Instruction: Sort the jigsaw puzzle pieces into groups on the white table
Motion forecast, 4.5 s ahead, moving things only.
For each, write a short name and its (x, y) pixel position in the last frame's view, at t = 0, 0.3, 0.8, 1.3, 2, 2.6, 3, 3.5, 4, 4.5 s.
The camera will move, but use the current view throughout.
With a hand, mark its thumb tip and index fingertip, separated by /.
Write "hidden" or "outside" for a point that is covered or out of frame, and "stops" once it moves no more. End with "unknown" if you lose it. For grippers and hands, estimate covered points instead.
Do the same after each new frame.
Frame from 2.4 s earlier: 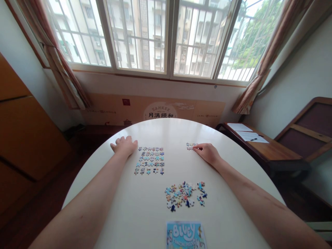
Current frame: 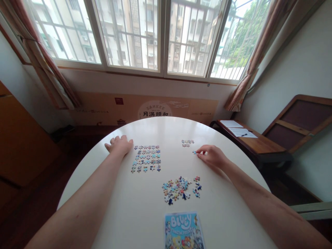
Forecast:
light blue puzzle piece: (195, 152) (193, 152) (194, 147) (191, 145) stops
pale white-blue puzzle piece: hidden hidden hidden hidden hidden (189, 182) (189, 182) (189, 177) (197, 150) (197, 148)
right hand: (199, 154)/(196, 154) (198, 151)/(196, 152) (199, 150)/(193, 147) (195, 150)/(191, 144) (194, 152)/(191, 145) (196, 155)/(189, 153) (194, 178)/(187, 183) (191, 180)/(189, 180) (199, 150)/(199, 151) (200, 150)/(197, 149)

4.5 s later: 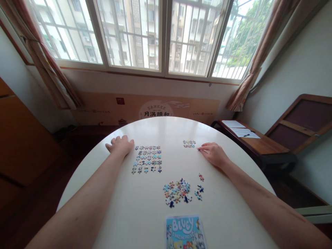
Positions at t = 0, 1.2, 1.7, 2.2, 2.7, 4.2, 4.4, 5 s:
navy patterned puzzle piece: (182, 181) (182, 181) (184, 171) (184, 165) (188, 153) (187, 150) stops
red-orange puzzle piece: (201, 177) (201, 177) (201, 177) (201, 177) (201, 177) (201, 177) (201, 177) (194, 153)
right hand: (202, 150)/(199, 150) (196, 155)/(189, 155) (194, 165)/(183, 171) (186, 165)/(185, 166) (193, 154)/(189, 153) (201, 174)/(198, 173) (204, 180)/(201, 179) (196, 153)/(192, 153)

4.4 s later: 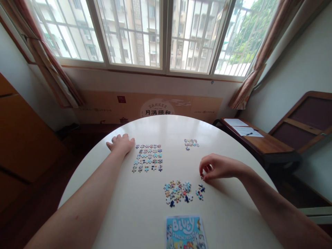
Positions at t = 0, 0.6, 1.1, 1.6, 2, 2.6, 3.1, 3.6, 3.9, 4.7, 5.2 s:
red-orange puzzle piece: (202, 176) (195, 151) (192, 148) stops
light blue puzzle piece: hidden hidden hidden hidden (187, 184) (188, 184) (199, 157) (198, 153) (197, 150) stops
right hand: (205, 179)/(202, 178) (197, 152)/(193, 152) (195, 151)/(191, 149) (195, 151)/(190, 149) (193, 163)/(187, 163) (195, 186)/(184, 188) (201, 160)/(197, 158) (204, 155)/(198, 154) (202, 152)/(196, 152) (200, 151)/(195, 151) (206, 194)/(201, 190)

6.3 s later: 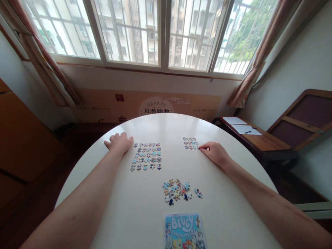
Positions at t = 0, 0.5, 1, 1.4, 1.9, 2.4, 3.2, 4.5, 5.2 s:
blue and tan puzzle piece: (198, 193) (198, 193) (198, 193) (198, 193) (196, 184) (189, 154) stops
sky blue puzzle piece: hidden hidden hidden hidden hidden (187, 183) (187, 183) (187, 181) (195, 153)
right hand: (202, 149)/(199, 149) (201, 148)/(199, 149) (204, 143)/(201, 143) (200, 178)/(198, 177) (199, 186)/(194, 187) (192, 155)/(187, 155) (192, 154)/(187, 154) (189, 184)/(185, 180) (197, 153)/(195, 154)

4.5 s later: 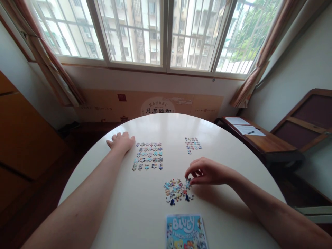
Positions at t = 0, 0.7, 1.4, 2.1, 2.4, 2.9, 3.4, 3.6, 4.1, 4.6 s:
sky blue puzzle piece: (188, 181) (196, 153) (194, 152) stops
blue and white puzzle piece: hidden (188, 185) (188, 185) (189, 185) (201, 162) (202, 155) (199, 153) stops
right hand: (191, 184)/(186, 180) (198, 154)/(196, 154) (197, 153)/(194, 153) (193, 188)/(188, 190) (205, 162)/(202, 165) (204, 156)/(202, 159) (202, 153)/(198, 154) stops

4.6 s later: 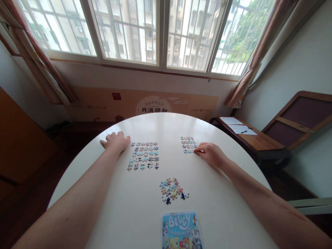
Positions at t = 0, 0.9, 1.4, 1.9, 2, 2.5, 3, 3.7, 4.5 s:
yellow-tan puzzle piece: (175, 181) (176, 181) (190, 169) (201, 154) (199, 153) (198, 151) (198, 151) (198, 151) hidden
dark navy puzzle piece: (183, 196) (183, 196) (183, 196) (183, 196) (183, 196) (183, 196) (183, 196) (195, 175) (187, 157)
right hand: (197, 152)/(193, 153) (184, 179)/(178, 182) (194, 171)/(190, 172) (203, 153)/(200, 155) (203, 153)/(199, 154) (201, 152)/(197, 153) (190, 179)/(190, 180) (199, 173)/(195, 178) (190, 158)/(186, 160)

